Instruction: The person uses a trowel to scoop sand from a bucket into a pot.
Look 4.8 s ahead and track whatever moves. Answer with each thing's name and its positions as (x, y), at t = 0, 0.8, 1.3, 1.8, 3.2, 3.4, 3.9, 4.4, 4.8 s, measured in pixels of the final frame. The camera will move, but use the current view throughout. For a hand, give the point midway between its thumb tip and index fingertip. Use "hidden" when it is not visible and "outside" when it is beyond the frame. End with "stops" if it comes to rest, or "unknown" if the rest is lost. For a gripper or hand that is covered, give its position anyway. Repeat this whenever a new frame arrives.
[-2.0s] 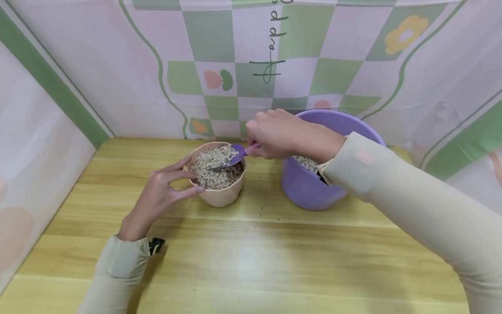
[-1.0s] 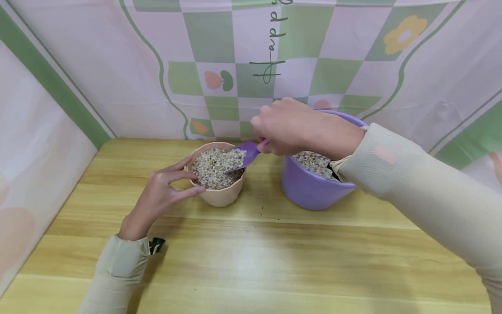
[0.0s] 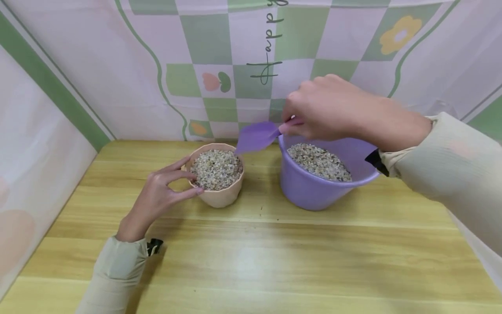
purple plastic trowel: (267, 133) (301, 130) (317, 132) (326, 139) (335, 159) (339, 158) (346, 161) (344, 166) (337, 167)
left hand: (209, 186) (224, 160) (241, 150) (257, 139) (306, 157) stops
right hand: (296, 134) (335, 134) (347, 136) (355, 144) (357, 163) (362, 161) (368, 163) (367, 162) (358, 164)

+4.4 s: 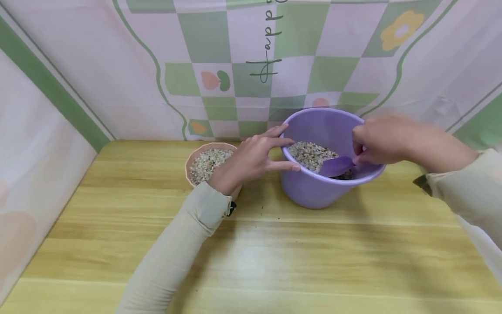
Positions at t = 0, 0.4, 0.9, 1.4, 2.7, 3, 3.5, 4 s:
purple plastic trowel: (345, 164) (338, 164) (337, 164) (336, 164) (325, 161) (322, 159) stops
right hand: (367, 160) (359, 161) (357, 163) (358, 164) (344, 163) (341, 161) stops

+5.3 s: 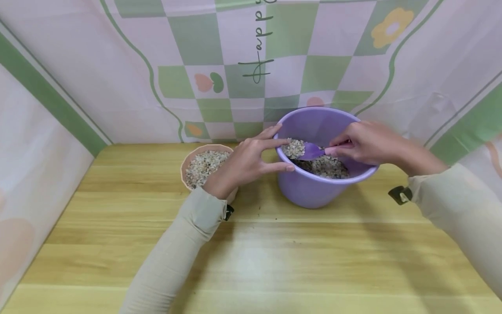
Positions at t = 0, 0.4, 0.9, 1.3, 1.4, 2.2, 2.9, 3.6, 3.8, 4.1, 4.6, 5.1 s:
purple plastic trowel: (316, 151) (317, 150) (320, 143) (325, 143) (326, 141) (332, 133) (325, 133) (315, 133) (309, 134) (297, 136) (280, 142) (266, 147)
left hand: (302, 156) (302, 155) (302, 155) (303, 155) (302, 154) (300, 153) (264, 152) (231, 165) (228, 168) (221, 171) (217, 171) (211, 173)
right hand: (337, 155) (339, 153) (345, 146) (350, 146) (352, 144) (359, 136) (353, 136) (343, 135) (337, 136) (325, 140) (307, 144) (292, 147)

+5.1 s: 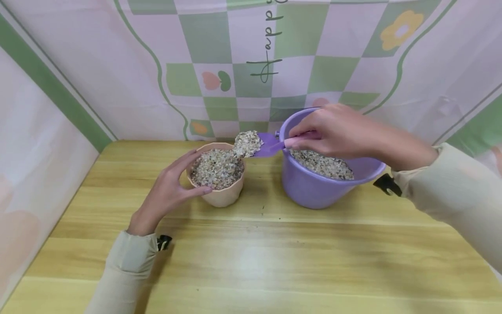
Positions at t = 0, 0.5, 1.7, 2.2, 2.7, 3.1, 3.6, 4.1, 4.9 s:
purple plastic trowel: (273, 146) (258, 150) (236, 154) (226, 157) (228, 155) (236, 154) (248, 153) (257, 146) (283, 130)
right hand: (299, 147) (286, 153) (261, 155) (254, 155) (253, 151) (264, 149) (274, 147) (285, 142) (309, 129)

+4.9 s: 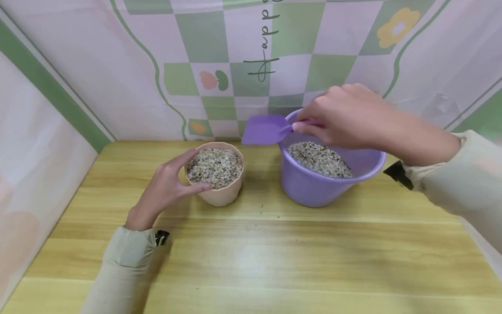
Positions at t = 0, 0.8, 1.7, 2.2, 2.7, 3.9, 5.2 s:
purple plastic trowel: (279, 129) (326, 131) (340, 146) (352, 150) (358, 151) (340, 161) (330, 158)
left hand: (215, 169) (239, 155) (287, 149) (300, 153) (303, 160) stops
right hand: (305, 128) (354, 134) (364, 149) (377, 152) (384, 150) (363, 156) (353, 160)

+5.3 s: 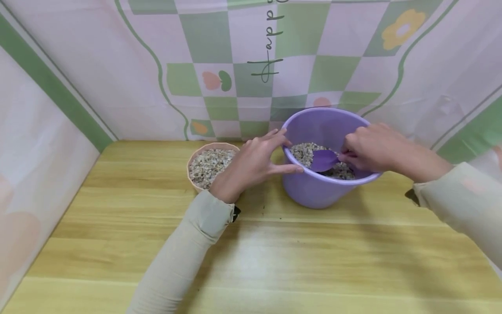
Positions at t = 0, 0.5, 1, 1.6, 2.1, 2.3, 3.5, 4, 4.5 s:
purple plastic trowel: (331, 159) (325, 158) (325, 157) (322, 156) (322, 155) (322, 155) (325, 148) (333, 143) (338, 141)
right hand: (355, 161) (351, 161) (347, 161) (341, 158) (341, 158) (342, 157) (350, 151) (358, 147) (365, 143)

